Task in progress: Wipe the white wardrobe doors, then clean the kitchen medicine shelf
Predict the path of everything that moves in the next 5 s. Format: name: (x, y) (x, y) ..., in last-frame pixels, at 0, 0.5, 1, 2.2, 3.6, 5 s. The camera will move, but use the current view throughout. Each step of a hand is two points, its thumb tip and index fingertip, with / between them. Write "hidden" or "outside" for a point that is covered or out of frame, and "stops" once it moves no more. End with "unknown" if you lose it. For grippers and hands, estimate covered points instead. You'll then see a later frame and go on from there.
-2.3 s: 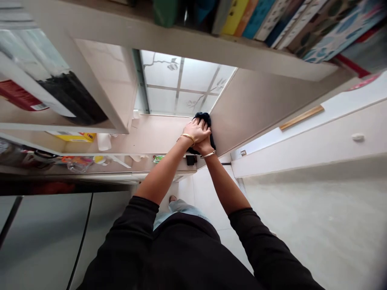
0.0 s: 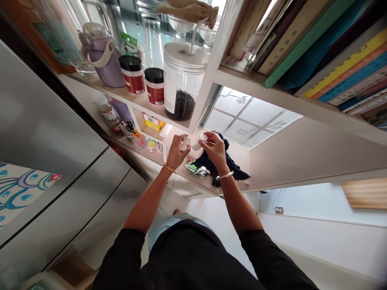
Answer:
small white pill bottles: (184, 145) (128, 232) outside outside hidden outside
small white round-capped bottle: (202, 138) (133, 222) outside outside stops
slim white bottle: (166, 130) (166, 130) hidden hidden (165, 130) outside
left hand: (189, 146)/(188, 137) (133, 230)/(129, 221) outside outside (167, 144)/(169, 136) outside
right hand: (199, 141)/(202, 135) (130, 229)/(127, 221) outside outside (208, 151)/(213, 141) unknown

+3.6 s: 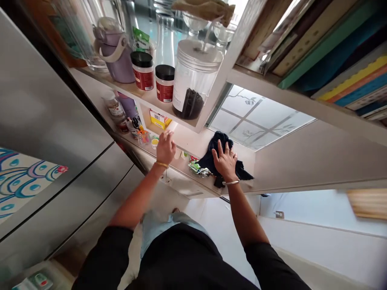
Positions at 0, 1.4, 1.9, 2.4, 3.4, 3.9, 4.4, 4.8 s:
dark blue cloth: (223, 157) hidden hidden hidden (219, 150) (213, 150) stops
slim white bottle: (171, 128) outside outside hidden hidden hidden hidden hidden
left hand: (172, 141)/(175, 134) outside outside (93, 202)/(97, 199) (172, 120)/(150, 109) (168, 128)/(152, 117) (166, 123)/(152, 116) (168, 122)/(158, 109)

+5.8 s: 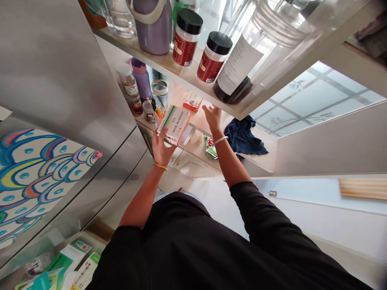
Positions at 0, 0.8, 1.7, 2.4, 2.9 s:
stack of yellow and white-green medicine boxes: (174, 125) (173, 143) (175, 160) (169, 163) (168, 169)
red and white cartoon medicine box: (192, 102) (188, 132) (184, 148) (176, 153) (172, 157)
left hand: (176, 141)/(165, 128) (170, 158)/(168, 148) (178, 167)/(168, 154) (175, 169)/(164, 157) (171, 174)/(160, 162)
right hand: (200, 104)/(204, 102) (184, 144)/(193, 126) (174, 160)/(189, 139) (176, 168)/(192, 138) (237, 126)/(244, 121)

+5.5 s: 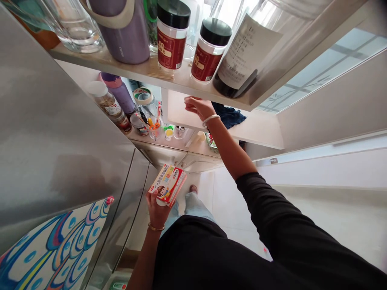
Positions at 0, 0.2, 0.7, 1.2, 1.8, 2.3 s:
stack of yellow and white-green medicine boxes: (168, 193) (170, 190) (177, 192) (176, 193) (175, 193) (175, 189)
red and white cartoon medicine box: (168, 184) (170, 181) (178, 182) (176, 183) (175, 184) (176, 180)
tiny metal trinket: (186, 101) (194, 118) (207, 123) (197, 94) (180, 68) (184, 75)
left hand: (173, 196)/(157, 189) (175, 194)/(161, 187) (179, 195)/(168, 188) (179, 197)/(165, 190) (177, 197)/(164, 191) (177, 193)/(165, 187)
right hand: (183, 100)/(185, 102) (191, 117)/(194, 117) (217, 126)/(213, 119) (198, 93)/(198, 93) (191, 71)/(184, 76) (217, 132)/(216, 131)

